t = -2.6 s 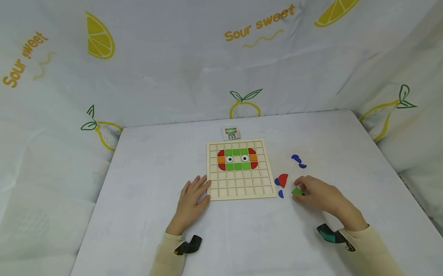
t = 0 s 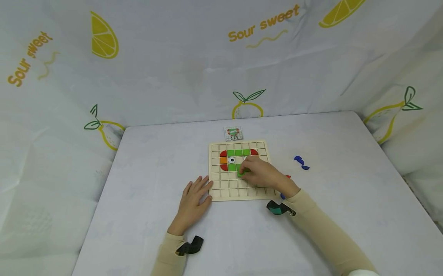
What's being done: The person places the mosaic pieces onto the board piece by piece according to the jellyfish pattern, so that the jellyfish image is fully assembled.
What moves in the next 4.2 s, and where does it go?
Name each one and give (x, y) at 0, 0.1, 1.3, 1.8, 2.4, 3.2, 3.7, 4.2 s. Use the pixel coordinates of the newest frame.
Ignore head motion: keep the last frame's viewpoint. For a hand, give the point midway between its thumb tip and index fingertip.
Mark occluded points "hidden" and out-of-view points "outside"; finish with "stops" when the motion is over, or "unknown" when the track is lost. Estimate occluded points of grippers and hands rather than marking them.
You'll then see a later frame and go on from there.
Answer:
red quarter-circle tile: (288, 177) (288, 177) (288, 177) (288, 177) (286, 179) (287, 175) (279, 164) (262, 166)
right hand: (246, 177) (247, 179) (257, 168) (281, 167) (293, 177) (295, 177) (285, 165) (267, 165)

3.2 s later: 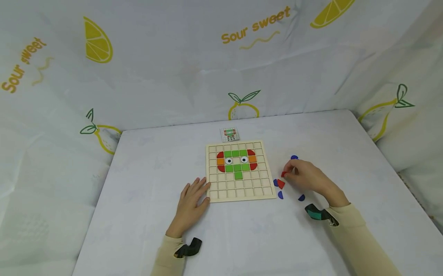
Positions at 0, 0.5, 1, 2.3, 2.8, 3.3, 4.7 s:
red quarter-circle tile: (283, 174) (275, 163) (258, 166) (246, 175) stops
right hand: (291, 176) (281, 164) (264, 164) (251, 175) (251, 175) (262, 171) (286, 186)

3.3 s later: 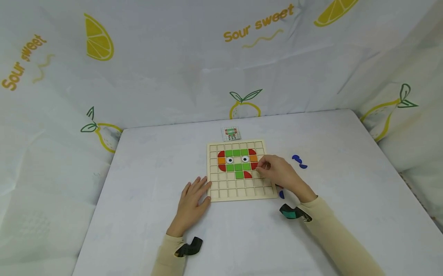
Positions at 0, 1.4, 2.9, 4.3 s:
red quarter-circle tile: hidden (282, 183) (259, 162) (231, 175)
right hand: (264, 171) (288, 185) (263, 163) (234, 176)

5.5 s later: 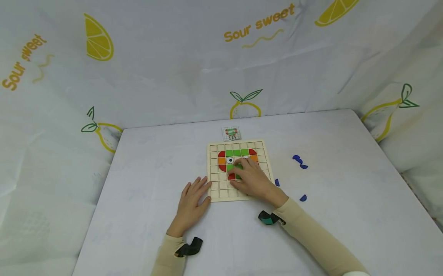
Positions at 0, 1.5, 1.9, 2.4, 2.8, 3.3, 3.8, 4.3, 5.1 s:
blue semicircle tile: (304, 166) hidden (304, 166) (304, 166) (303, 165) (295, 160) (274, 161) (260, 168) (250, 181)
right hand: (235, 179) (302, 168) (309, 168) (310, 167) (310, 167) (302, 159) (281, 161) (268, 168) (257, 180)

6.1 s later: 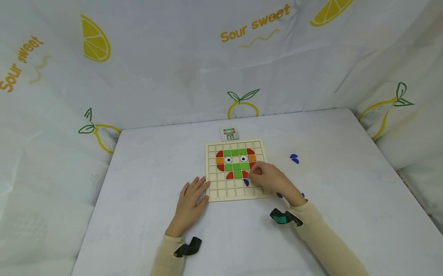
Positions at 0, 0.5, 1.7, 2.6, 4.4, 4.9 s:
blue semicircle tile: (302, 195) (302, 195) (302, 195) (302, 197) (251, 186) (249, 191)
right hand: (255, 176) (273, 167) (308, 187) (306, 200) (256, 191) (254, 195)

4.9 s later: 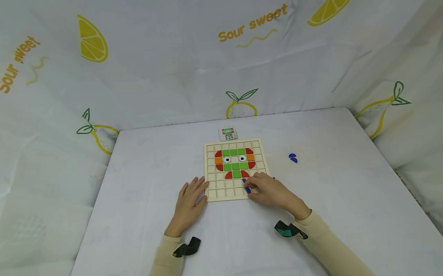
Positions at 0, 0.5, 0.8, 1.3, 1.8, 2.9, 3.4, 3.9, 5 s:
right hand: (252, 194) (253, 195) (256, 189) (269, 173) (283, 165) (300, 162) (302, 162) (300, 164) (293, 160)

